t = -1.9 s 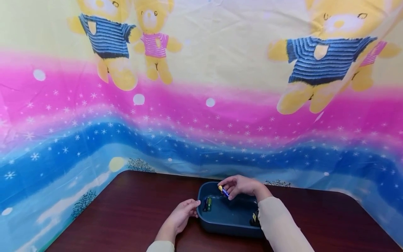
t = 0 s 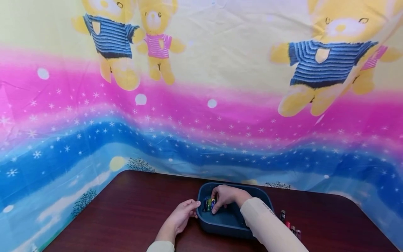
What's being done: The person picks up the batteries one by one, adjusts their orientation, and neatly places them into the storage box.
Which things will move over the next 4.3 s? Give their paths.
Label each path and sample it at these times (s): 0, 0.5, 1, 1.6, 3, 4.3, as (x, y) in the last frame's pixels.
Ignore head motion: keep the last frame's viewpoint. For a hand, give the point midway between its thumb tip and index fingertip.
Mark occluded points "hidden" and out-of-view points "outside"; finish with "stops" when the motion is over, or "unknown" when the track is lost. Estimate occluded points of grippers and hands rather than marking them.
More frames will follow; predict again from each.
pink battery: hidden hidden hidden (303, 229) (300, 236) (303, 215)
right hand: (214, 206) (213, 206) (217, 191) (258, 189) (303, 239) (305, 218)

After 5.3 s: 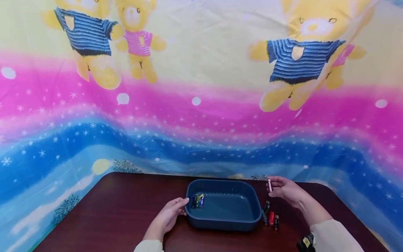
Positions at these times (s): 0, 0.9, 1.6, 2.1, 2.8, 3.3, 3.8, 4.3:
pink battery: (269, 185) (256, 178) (243, 172) (229, 173) (221, 182) (213, 197) (209, 198) (205, 200)
right hand: (270, 187) (257, 180) (244, 174) (232, 173) (222, 184) (215, 197) unknown

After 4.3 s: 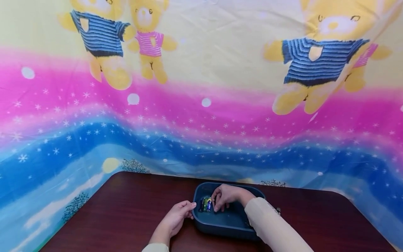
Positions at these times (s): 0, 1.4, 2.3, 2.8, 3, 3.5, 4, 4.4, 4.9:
black battery: (279, 214) (279, 214) (279, 214) (279, 214) (279, 215) (278, 215) (280, 216) (279, 208) (278, 194)
right hand: (215, 206) (228, 189) (276, 199) (283, 213) (282, 214) (281, 217) (282, 217) (281, 209) (282, 195)

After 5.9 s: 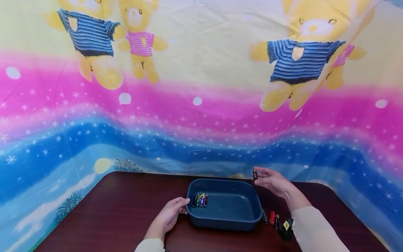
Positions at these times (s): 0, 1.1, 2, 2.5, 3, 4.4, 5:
black battery: (255, 175) (234, 163) (218, 179) (214, 190) (211, 199) (209, 202) (210, 202)
right hand: (258, 175) (238, 162) (220, 179) (215, 191) (213, 199) (213, 198) (224, 183)

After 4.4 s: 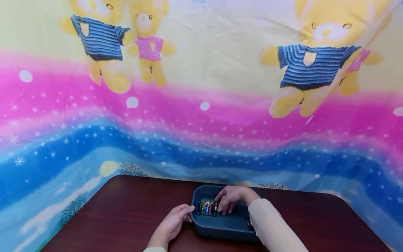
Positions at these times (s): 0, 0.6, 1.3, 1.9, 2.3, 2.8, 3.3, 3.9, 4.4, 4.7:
green battery: hidden hidden (273, 228) (273, 228) (273, 228) (273, 227) (274, 227) (275, 210) (275, 203) (274, 201)
right hand: (218, 205) (230, 190) (257, 190) (271, 209) (276, 225) (275, 229) (276, 230) (278, 213) (277, 205) (276, 202)

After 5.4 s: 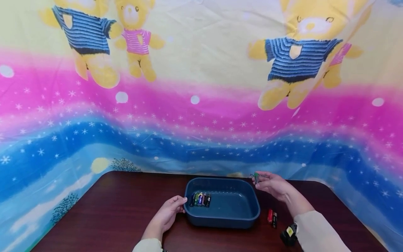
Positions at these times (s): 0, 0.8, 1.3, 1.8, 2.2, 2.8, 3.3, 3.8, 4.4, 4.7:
green battery: (256, 178) (234, 166) (227, 172) (218, 187) (215, 197) (213, 200) stops
right hand: (259, 179) (236, 167) (229, 172) (221, 189) (217, 198) (214, 199) (214, 198) (219, 194) (226, 180) (238, 180)

